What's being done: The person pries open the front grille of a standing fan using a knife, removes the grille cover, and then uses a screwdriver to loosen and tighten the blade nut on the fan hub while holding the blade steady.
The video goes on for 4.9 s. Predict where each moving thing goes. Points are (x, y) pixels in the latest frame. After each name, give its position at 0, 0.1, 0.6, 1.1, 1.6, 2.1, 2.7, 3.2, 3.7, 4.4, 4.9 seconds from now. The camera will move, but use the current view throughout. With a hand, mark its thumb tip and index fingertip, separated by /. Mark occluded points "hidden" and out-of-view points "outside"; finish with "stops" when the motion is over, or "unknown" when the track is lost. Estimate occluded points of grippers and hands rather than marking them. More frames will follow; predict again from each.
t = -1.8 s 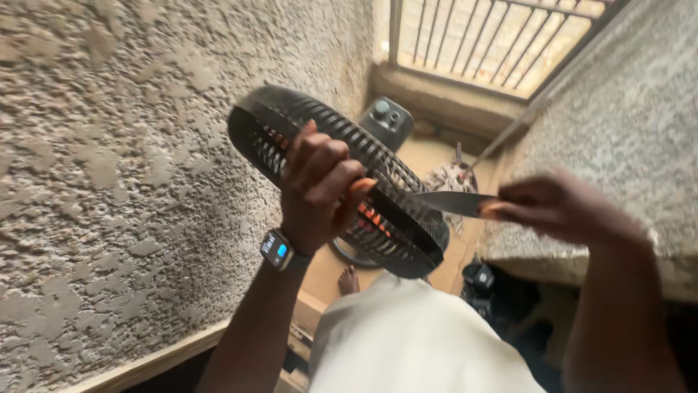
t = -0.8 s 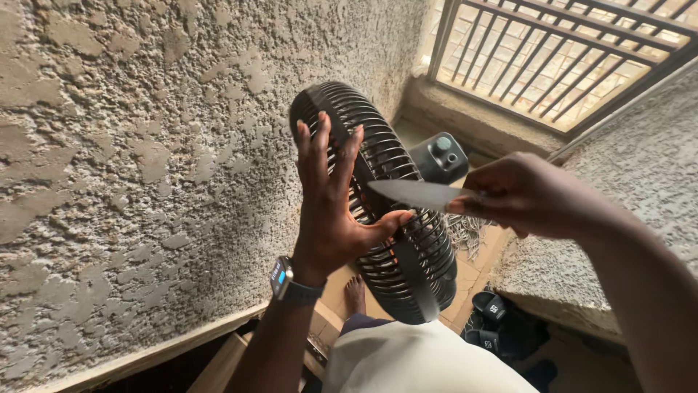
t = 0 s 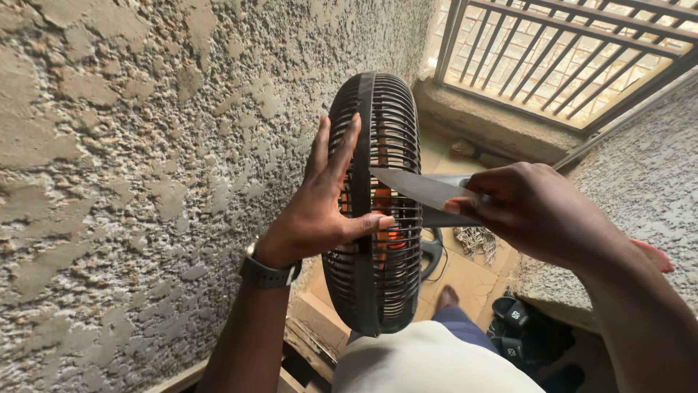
red-handled kitchen knife: (507, 212) (524, 206) (523, 170) (525, 169) (536, 179) (529, 150) (545, 103) (516, 143) (522, 113) (518, 35) (545, 13)
black standing fan with orange blades: (398, 202) (403, 204) (407, 205) (408, 207) (412, 210) (410, 210) (413, 207) (410, 207) (414, 210) stops
round black front fan grille: (341, 205) (344, 208) (346, 212) (348, 218) (352, 222) (350, 220) (353, 215) (350, 218) (353, 217) stops
left hand: (388, 229)/(351, 115) (392, 220)/(353, 117) (399, 193)/(341, 108) (401, 187)/(344, 114) (431, 211)/(347, 117) (426, 213)/(345, 120) (390, 163)/(351, 119) (374, 149)/(351, 120) (375, 148)/(357, 121) (372, 146)/(358, 127) (385, 144)/(363, 124)
right hand: (448, 206)/(473, 219) (455, 203)/(484, 215) (455, 192)/(465, 176) (491, 191)/(465, 155) (491, 194)/(460, 159) (482, 167)/(463, 137) (511, 134)/(481, 114) (469, 145)/(450, 118) (462, 140)/(444, 104) (473, 68)/(445, 63) (511, 34)/(496, 35)

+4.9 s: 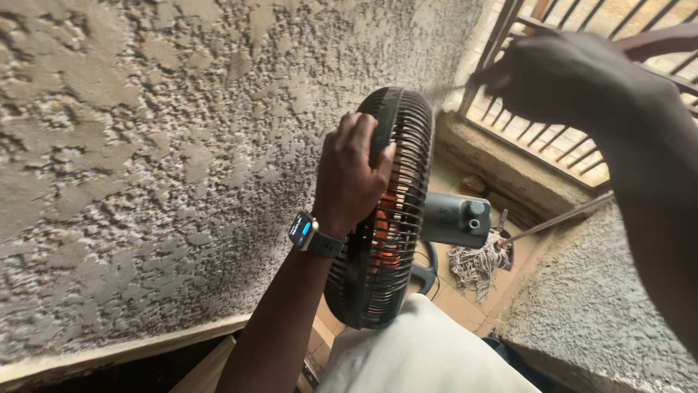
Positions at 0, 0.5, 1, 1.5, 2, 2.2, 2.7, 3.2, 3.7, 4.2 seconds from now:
red-handled kitchen knife: (551, 66) (515, 186) (516, 200) (492, 202) (518, 244) (523, 270) (592, 320) (626, 302) (572, 219) (572, 215)
black standing fan with orange blades: (407, 212) (403, 211) (405, 211) (407, 210) (399, 209) (407, 214) (414, 228) (438, 226) stops
round black front fan grille: (352, 207) (346, 211) (347, 198) (349, 208) (350, 216) (360, 227) (385, 266) (422, 271) (423, 278) (420, 277)
left hand: (390, 148)/(374, 127) (388, 146)/(373, 125) (387, 140)/(377, 104) (388, 140)/(372, 104) (375, 220)/(384, 153) (387, 230)/(394, 155) (408, 299)/(403, 209) (463, 303)/(429, 221) (465, 287)/(426, 229) (470, 285)/(433, 226)
right hand: (519, 78)/(507, 77) (529, 169)/(498, 168) (518, 196)/(501, 216) (481, 222)/(481, 192) (513, 254)/(504, 252) (519, 284)/(512, 275) (574, 322)/(568, 310) (594, 288)/(599, 306) (556, 217)/(590, 236) (552, 212)/(572, 232)

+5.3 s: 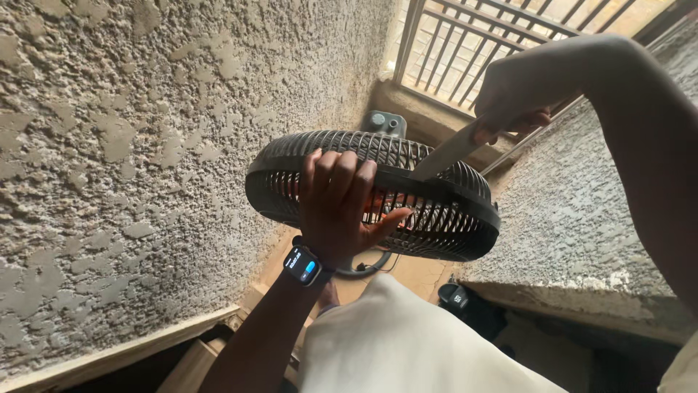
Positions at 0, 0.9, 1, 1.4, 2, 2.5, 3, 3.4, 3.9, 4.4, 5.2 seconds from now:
red-handled kitchen knife: (485, 131) (553, 141) (561, 160) (513, 242) (511, 240) (514, 209) (503, 217) (496, 218) (567, 248) (549, 277) (499, 243)
black standing fan with orange blades: (376, 167) (390, 166) (394, 165) (416, 175) (448, 194) (435, 192) (433, 188) (430, 186) (426, 182) (413, 183) (399, 185)
round black front fan grille: (369, 214) (381, 210) (384, 209) (401, 215) (429, 227) (416, 224) (410, 220) (405, 216) (397, 214) (382, 217) (361, 208)
left hand: (411, 210)/(369, 161) (402, 209)/(363, 164) (398, 211)/(362, 165) (401, 218)/(388, 178) (458, 255)/(441, 202) (449, 236)/(422, 207) (451, 237)/(422, 208) (450, 231)/(421, 209) (448, 231)/(419, 212) (437, 223)/(415, 214) (413, 215)/(390, 214)
right hand: (478, 137)/(489, 141) (547, 144)/(537, 142) (572, 167)/(551, 165) (516, 241)/(501, 239) (513, 244)/(501, 240) (512, 223)/(503, 213) (499, 227)/(490, 223) (488, 230)/(481, 227) (538, 259)/(534, 258) (518, 281)/(518, 271) (486, 251)/(483, 248)

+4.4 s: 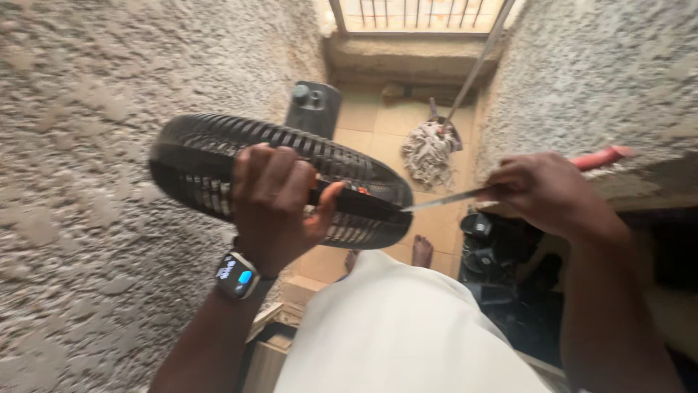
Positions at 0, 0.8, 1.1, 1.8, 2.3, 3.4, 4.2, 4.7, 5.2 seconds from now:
red-handled kitchen knife: (510, 186) (458, 167) (449, 195) (515, 273) (386, 142) (315, 51) (257, 14) outside (236, 24)
black standing fan with orange blades: (294, 155) (285, 162) (281, 164) (256, 170) (244, 176) (254, 170) (251, 176) (245, 176) (220, 176)
round black front fan grille: (275, 202) (255, 201) (248, 203) (233, 213) (230, 218) (244, 213) (244, 219) (242, 219) (222, 221)
left hand: (341, 184)/(310, 185) (317, 185)/(287, 195) (310, 181)/(282, 198) (311, 204)/(290, 198) (214, 184)/(156, 126) (205, 160)/(172, 162) (206, 166)/(173, 169) (204, 165)/(169, 171) (197, 170)/(161, 173)
right hand: (479, 201)/(479, 190) (447, 180)/(446, 178) (440, 200)/(434, 201) (483, 273)/(496, 263) (365, 154)/(389, 154) (310, 68)/(320, 65) (232, 47)/(256, 42) (149, 62)/(146, 30) (223, 35)/(248, 38)

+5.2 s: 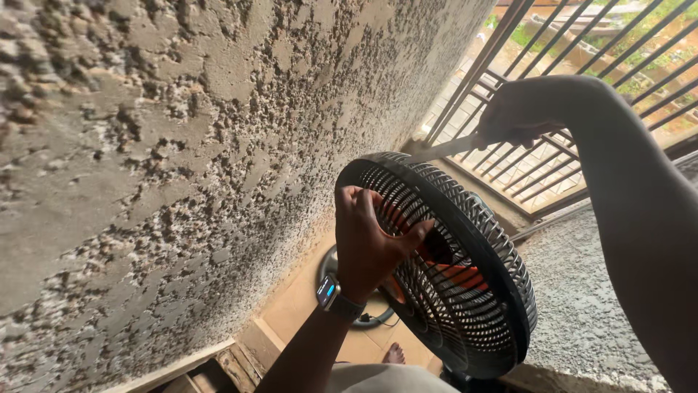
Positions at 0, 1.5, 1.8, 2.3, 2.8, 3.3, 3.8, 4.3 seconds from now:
red-handled kitchen knife: (491, 138) (465, 84) (495, 104) (606, 342) outside (571, 381) (568, 387) outside
black standing fan with orange blades: (449, 240) (451, 240) (445, 245) (434, 240) (436, 238) (429, 235) (446, 249) (444, 255)
round black front fan grille: (420, 275) (426, 266) (421, 268) (423, 262) (443, 282) (440, 287) (475, 303) (450, 294)
left hand: (431, 223)/(377, 200) (430, 226)/(383, 201) (421, 224)/(374, 199) (416, 221)/(369, 186) (482, 335)/(411, 282) (481, 329)/(420, 288) (501, 344)/(446, 305) (442, 327)/(465, 278)
right hand: (476, 138)/(486, 149) (432, 135)/(441, 111) (434, 137)/(465, 122) (568, 337)/(572, 332) (569, 380)/(575, 377) (538, 372)/(542, 370) (546, 386)/(553, 383) outside/(488, 384)

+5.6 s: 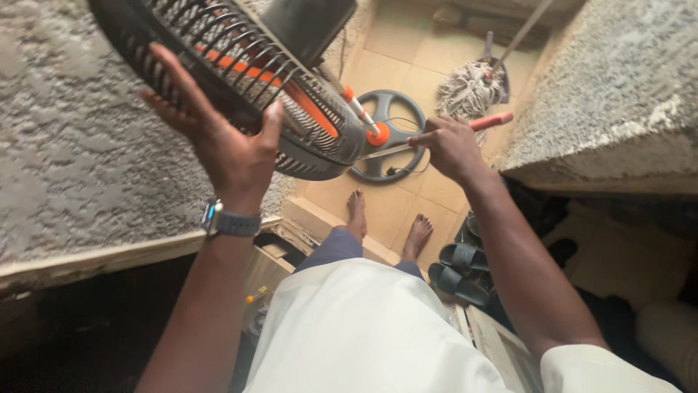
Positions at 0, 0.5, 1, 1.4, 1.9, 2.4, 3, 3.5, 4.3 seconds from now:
red-handled kitchen knife: (433, 139) (420, 157) (409, 198) (405, 200) (399, 204) (437, 202) (458, 230) (479, 236) hidden
black standing fan with orange blades: (267, 71) (263, 69) (249, 69) (239, 59) (251, 49) (245, 43) stops
round black front fan grille: (207, 98) (209, 104) (187, 110) (175, 97) (187, 94) (317, 187) (368, 191) (420, 184) (472, 146)
left hand: (275, 114)/(167, 74) (277, 101)/(145, 51) (273, 119)/(135, 76) (223, 109)/(136, 85) (229, 122)/(134, 80) (263, 156)/(245, 156) (352, 201)/(316, 201) (380, 213)/(383, 216) (404, 200)/(402, 193)
right hand: (423, 142)/(408, 143) (412, 156)/(398, 155) (404, 203)/(391, 192) (396, 202)/(389, 189) (392, 208)/(384, 195) (432, 208)/(424, 192) (441, 220)/(447, 215) (457, 215)/(470, 235) (513, 134)/(538, 124)

